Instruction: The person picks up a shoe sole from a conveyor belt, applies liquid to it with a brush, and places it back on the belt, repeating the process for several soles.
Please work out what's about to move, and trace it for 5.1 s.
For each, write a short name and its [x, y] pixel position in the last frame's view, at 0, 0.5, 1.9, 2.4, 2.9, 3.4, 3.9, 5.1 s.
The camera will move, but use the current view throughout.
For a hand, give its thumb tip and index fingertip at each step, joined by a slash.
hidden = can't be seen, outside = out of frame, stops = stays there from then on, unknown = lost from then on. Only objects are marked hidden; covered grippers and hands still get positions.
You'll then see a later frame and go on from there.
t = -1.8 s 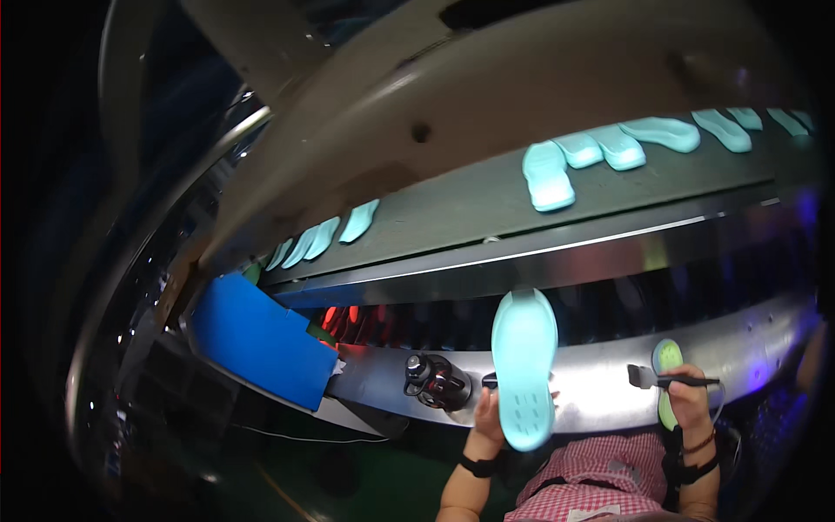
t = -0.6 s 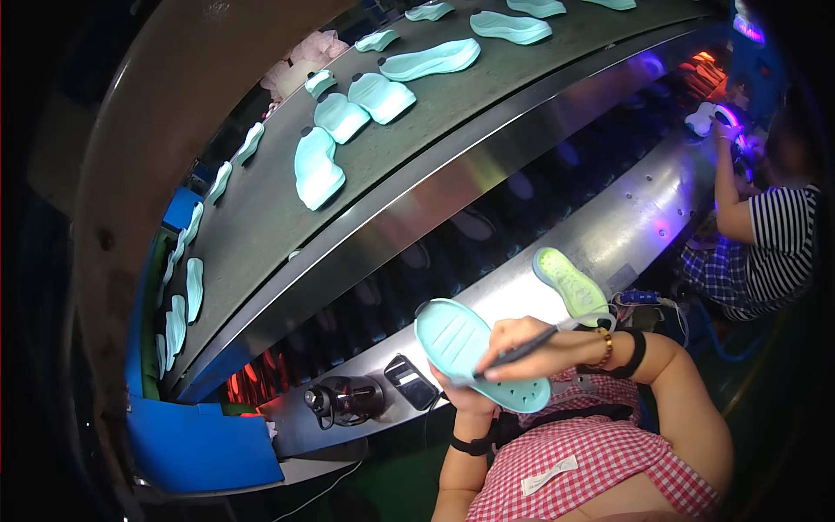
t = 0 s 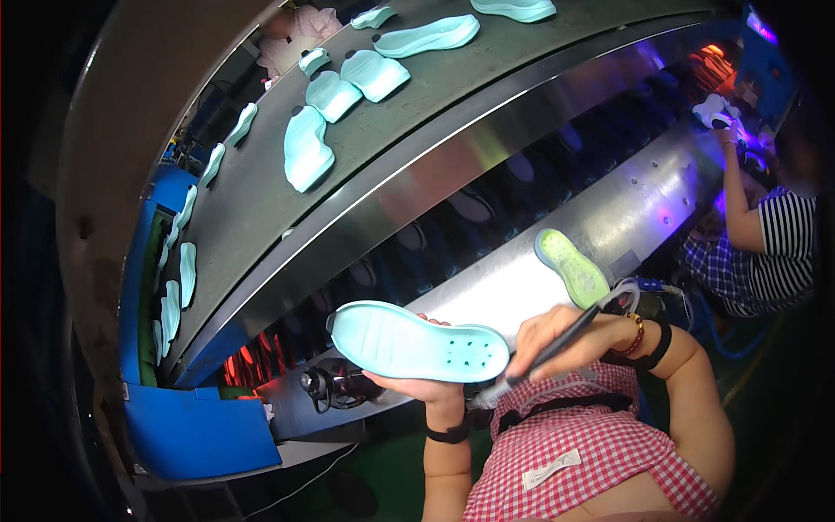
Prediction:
black-handled brush: [545, 352] [529, 331] [558, 327] [547, 327] [585, 325] [555, 321] [566, 319] [620, 315]
light blue shoe sole: [417, 346] [427, 298] [476, 349] [479, 341] [449, 339] [456, 299] [455, 290] [543, 326]
left hand: [365, 368]/[394, 311] [403, 358]/[435, 306] [411, 347]/[452, 312] [417, 352]/[458, 298] [387, 361]/[426, 299] [428, 349]/[459, 298] [444, 342]/[468, 293] [515, 325]/[529, 323]
right hand: [531, 370]/[513, 362] [523, 345]/[508, 339] [559, 350]/[542, 340] [533, 358]/[521, 347] [569, 355]/[552, 345] [553, 335]/[539, 329] [559, 350]/[540, 340] [621, 325]/[596, 332]

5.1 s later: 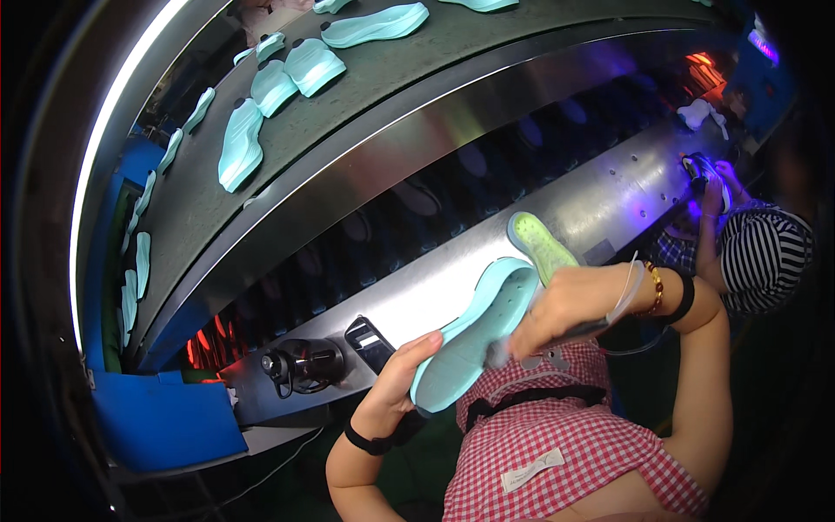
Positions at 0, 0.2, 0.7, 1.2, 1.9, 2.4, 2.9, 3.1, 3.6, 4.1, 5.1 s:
black-handled brush: [555, 335] [559, 318] [535, 310] [524, 267] [549, 261] [488, 259] [532, 320] [504, 291] [525, 295] [550, 292] [563, 321]
light blue shoe sole: [475, 334] [471, 327] [454, 299] [155, 230] stops
light blue shoe sole: [240, 145] [240, 145] [240, 145] [240, 145] [280, 301] [467, 306] [443, 308] [476, 305] [444, 304] [413, 309] [524, 284]
left hand: [441, 334]/[461, 330] [437, 332]/[457, 322] [422, 327]/[445, 310] [148, 268]/[163, 246] [289, 363]/[304, 315] [414, 311]/[464, 278] [395, 317]/[433, 280] [414, 312]/[447, 273] [383, 333]/[417, 277] [352, 351]/[386, 274] [481, 308]/[497, 290]
right hand: [555, 347]/[527, 351] [555, 335]/[529, 333] [517, 314]/[502, 301] [535, 265]/[518, 261] [549, 274]/[540, 257] [480, 267]/[471, 261] [513, 339]/[502, 330] [492, 313]/[480, 299] [518, 330]/[502, 318] [531, 321]/[517, 309] [560, 339]/[541, 338]

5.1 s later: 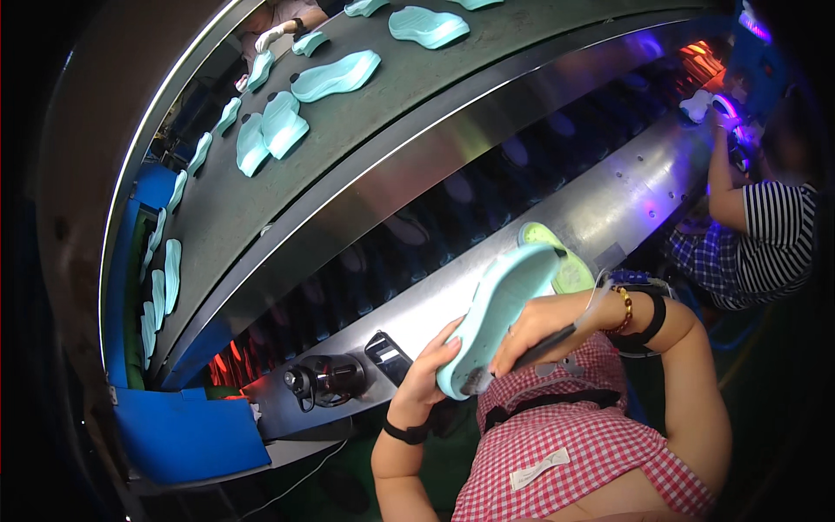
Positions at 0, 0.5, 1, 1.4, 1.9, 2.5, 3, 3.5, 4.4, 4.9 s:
black-handled brush: [528, 356] [542, 332] [521, 307] [533, 310] [567, 307] [544, 320] [549, 307] [579, 327] [564, 226] [575, 253]
light blue shoe sole: [496, 317] [473, 332] [475, 332] [481, 320] [451, 311] [447, 276] [448, 262] [527, 292] [519, 287] [179, 243]
left hand: [454, 342]/[476, 320] [408, 359]/[447, 345] [407, 328]/[448, 290] [407, 328]/[445, 284] [372, 337]/[408, 278] [413, 327]/[441, 280] [410, 313]/[444, 270] [482, 300]/[505, 297] [481, 311]/[511, 300] [187, 322]/[207, 281]
right hand: [525, 373]/[505, 373] [545, 347]/[525, 342] [512, 329]/[502, 316] [523, 342]/[511, 329] [546, 334]/[532, 322] [535, 330]/[521, 323] [542, 335]/[527, 327] [583, 336]/[556, 342] [552, 245]/[543, 237] [584, 250]/[570, 244]

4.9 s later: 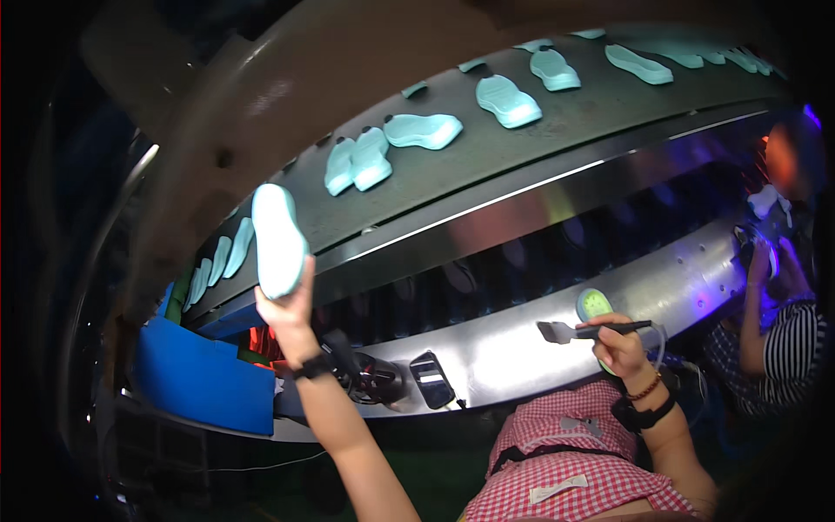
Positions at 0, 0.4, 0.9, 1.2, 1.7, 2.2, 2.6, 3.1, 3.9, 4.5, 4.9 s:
black-handled brush: [594, 331] [594, 322] [607, 325] [609, 322] [619, 323] [625, 327] [616, 319] [604, 329] [602, 369] [600, 372] [606, 358]
light blue shoe sole: [341, 166] [341, 166] [374, 156] [395, 150] [430, 142] [477, 132] [436, 269] [556, 350] [551, 355] [551, 350] [539, 338]
light blue shoe sole: [370, 158] [370, 158] [370, 158] [370, 158] [480, 121] [533, 112] stops
light blue shoe sole: [423, 130] [423, 130] [423, 130] [423, 130] [517, 111] [572, 105] stops
left hand: [254, 291]/[282, 265] [208, 287]/[230, 273] [358, 175]/[346, 162] [356, 181]/[343, 175] [431, 153]/[418, 155] [475, 151]/[461, 152] [424, 332]/[427, 304] [510, 335]/[553, 324] [513, 339]/[547, 327] [516, 336]/[550, 320] [496, 338]/[538, 313]
right hand: [602, 331]/[591, 322] [602, 322]/[590, 315] [608, 325]/[599, 319] [612, 324]/[602, 318] [625, 323]/[616, 315] [629, 328]/[622, 322] [614, 327]/[610, 315] [599, 332]/[596, 324] [586, 381]/[581, 371] [588, 387]/[580, 376] [595, 372]/[590, 359]

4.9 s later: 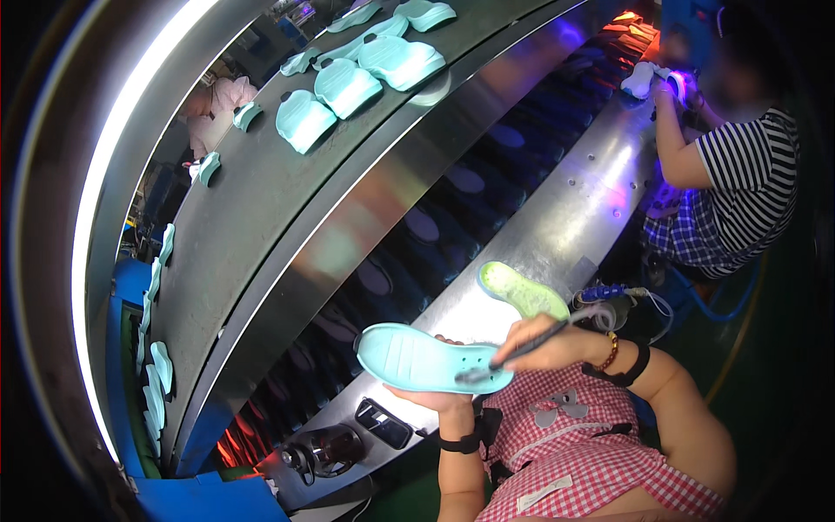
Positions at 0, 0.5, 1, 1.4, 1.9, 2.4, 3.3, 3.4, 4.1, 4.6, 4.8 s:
black-handled brush: [517, 351] [523, 340] [523, 347] [510, 332] [509, 336] [532, 371] [568, 375] [554, 375] [519, 386] [533, 366] [528, 357]
light blue shoe sole: [433, 361] [422, 366] [422, 351] [423, 339] [424, 323] [467, 321] [457, 392] [449, 389] [452, 373] [418, 377] [414, 378]
left hand: [386, 384]/[416, 336] [371, 392]/[400, 338] [453, 292]/[469, 253] [474, 267]/[493, 231] [448, 318]/[462, 283] [425, 358]/[456, 334] [387, 396]/[437, 368] [391, 390]/[441, 357] [395, 391]/[437, 340] [362, 409]/[384, 348] [358, 404]/[379, 347]
right hand: [511, 374]/[497, 362] [512, 362]/[500, 354] [507, 366]/[495, 358] [473, 346]/[463, 339] [497, 343]/[483, 339] [528, 389]/[512, 385] [556, 394]/[537, 388] [545, 391]/[526, 382] [513, 404]/[497, 396] [528, 386]/[513, 378] [527, 377]/[512, 373]

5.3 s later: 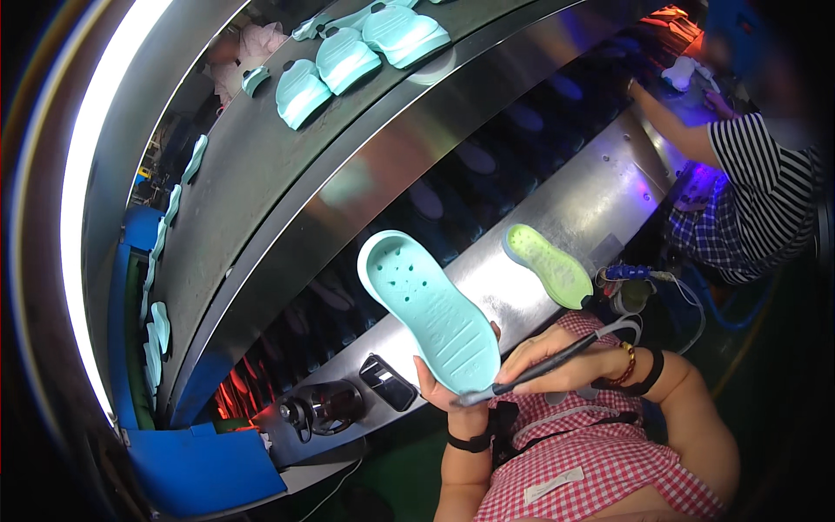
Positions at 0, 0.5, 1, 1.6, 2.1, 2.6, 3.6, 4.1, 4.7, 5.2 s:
black-handled brush: [532, 372] [562, 386] [589, 361] [572, 329] [587, 313] [564, 285] [578, 258] [535, 279] [544, 297] [571, 340]
light blue shoe sole: [431, 313] [464, 297] [526, 334] [518, 315] [457, 336] [167, 291] stops
light blue shoe sole: [301, 93] [301, 93] [301, 93] [301, 93] [301, 93] [301, 93] [330, 323] [515, 330] [507, 335] [473, 334]
left hand: [408, 360]/[432, 315] [424, 334]/[459, 305] [492, 339]/[513, 334] [481, 338]/[505, 323] [415, 384]/[437, 356] [169, 306]/[186, 278] [334, 384]/[351, 349] [457, 327]/[501, 297] [453, 332]/[488, 301] [424, 346]/[461, 303]
right hand: [521, 383]/[504, 372] [551, 399]/[536, 394] [593, 367]/[568, 375] [567, 344]/[547, 335] [581, 325]/[566, 321] [569, 283]/[558, 277] [581, 260]/[575, 252] [528, 289]/[521, 282] [536, 331]/[525, 320] [552, 358]/[538, 346]

